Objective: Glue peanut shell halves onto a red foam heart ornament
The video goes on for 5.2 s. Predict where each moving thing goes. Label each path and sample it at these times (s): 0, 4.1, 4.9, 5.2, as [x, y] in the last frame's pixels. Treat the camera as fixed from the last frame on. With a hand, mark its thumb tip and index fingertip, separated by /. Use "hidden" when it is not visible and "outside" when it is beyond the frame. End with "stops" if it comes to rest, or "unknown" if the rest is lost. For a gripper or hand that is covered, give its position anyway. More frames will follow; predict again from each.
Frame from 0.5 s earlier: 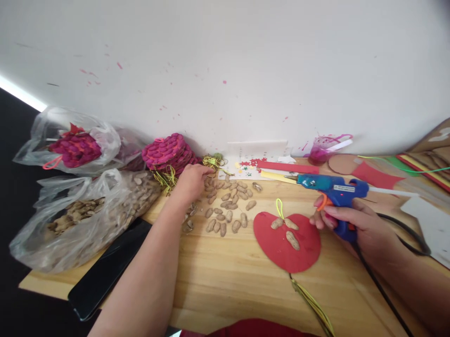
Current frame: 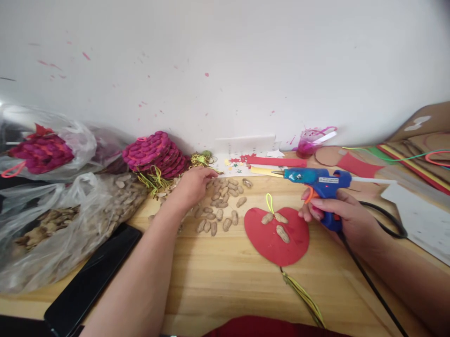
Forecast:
left hand: [208, 178]/[217, 177] [176, 156]/[189, 194] [231, 188]/[237, 189] [235, 195]/[238, 189]
right hand: [310, 198]/[306, 199] [308, 200]/[319, 211] [308, 200]/[316, 207] [309, 201]/[313, 203]

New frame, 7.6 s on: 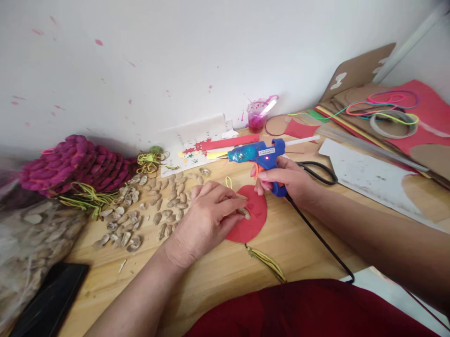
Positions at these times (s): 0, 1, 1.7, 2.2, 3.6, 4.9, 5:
blue hot glue gun: [264, 155] [260, 166] [263, 159] [262, 160] [265, 155] stops
left hand: [242, 214]/[250, 207] [228, 217]/[230, 201] [226, 203]/[226, 203] [225, 203]/[223, 202] [166, 174]/[169, 185] [193, 178]/[196, 172] [186, 175]/[192, 170]
right hand: [258, 176]/[259, 175] [255, 188]/[268, 196] [255, 180]/[260, 180] [255, 180]/[260, 181] [255, 172]/[268, 180] [256, 172]/[260, 175] [256, 173]/[260, 175]

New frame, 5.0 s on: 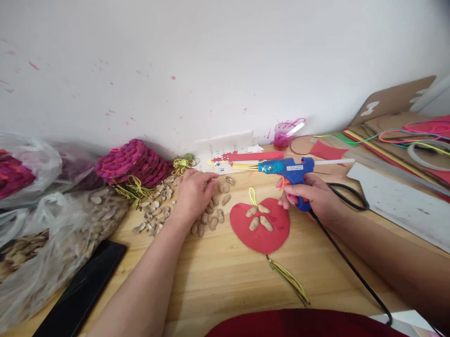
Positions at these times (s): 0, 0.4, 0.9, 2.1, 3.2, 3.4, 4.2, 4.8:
peanut shell half: hidden hidden [249, 212] [269, 238] stops
left hand: [215, 181]/[219, 177] [219, 190]/[225, 177] [246, 217]/[254, 191] [266, 238]/[270, 213] [195, 185]/[202, 174] [195, 186]/[205, 175] [199, 196]/[204, 197] [206, 197]/[203, 196]
right hand: [283, 187]/[286, 190] [282, 188]/[291, 192] [283, 187]/[287, 189] [283, 188]/[286, 188] [283, 185]/[289, 193] [282, 186]/[293, 195] [283, 186]/[291, 194] [282, 186]/[294, 197]

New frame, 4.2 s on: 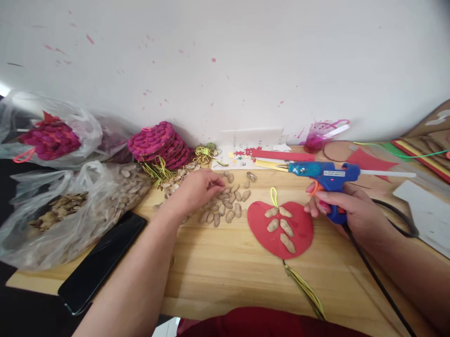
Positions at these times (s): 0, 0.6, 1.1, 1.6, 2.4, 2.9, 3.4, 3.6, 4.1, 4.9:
thin pale shell sliver: [172, 231] [172, 231] [172, 231] [172, 231] [172, 231] [177, 214] [180, 208] hidden hidden hidden
left hand: [219, 186]/[223, 188] [225, 188]/[222, 187] [212, 183]/[217, 180] [215, 183]/[220, 181] [172, 259]/[170, 257] [174, 216]/[177, 214] [180, 212]/[182, 208] [193, 186]/[193, 194] [198, 171]/[208, 166] [215, 179]/[221, 176]
right hand: [315, 192]/[322, 202] [314, 191]/[326, 206] [314, 190]/[315, 194] [313, 191]/[318, 199] [314, 193]/[323, 199] [314, 193]/[323, 199] [314, 192]/[314, 193] [315, 192]/[316, 193] [315, 190]/[321, 197] [315, 189]/[325, 200]

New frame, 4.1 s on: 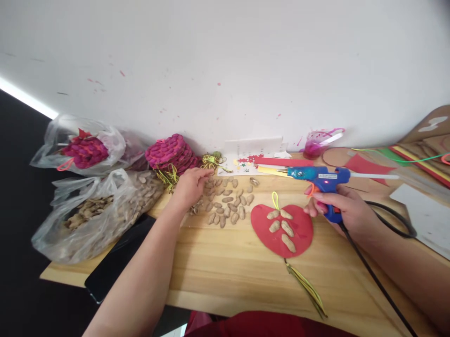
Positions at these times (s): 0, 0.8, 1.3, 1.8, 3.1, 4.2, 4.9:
left hand: [205, 177]/[213, 173] [220, 184]/[225, 182] [230, 190]/[238, 186] [225, 184]/[234, 180] [228, 195]/[224, 202] [212, 178]/[213, 184] [214, 190]/[215, 190]
right hand: [311, 193]/[316, 200] [311, 192]/[320, 202] [310, 192]/[321, 203] [311, 192]/[320, 203] [311, 193]/[316, 199] [311, 193]/[317, 198] [310, 192]/[323, 207]

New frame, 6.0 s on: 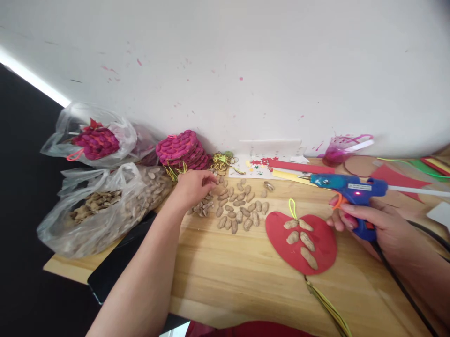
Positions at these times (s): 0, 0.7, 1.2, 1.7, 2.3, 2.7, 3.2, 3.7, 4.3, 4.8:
left hand: [213, 185]/[216, 182] [193, 173]/[197, 175] [198, 185]/[205, 185] [205, 187]/[209, 185] [203, 187]/[207, 184] [200, 187]/[207, 182] [208, 187]/[208, 183] [221, 190]/[217, 186] [215, 188]/[219, 184] [198, 188]/[202, 185]

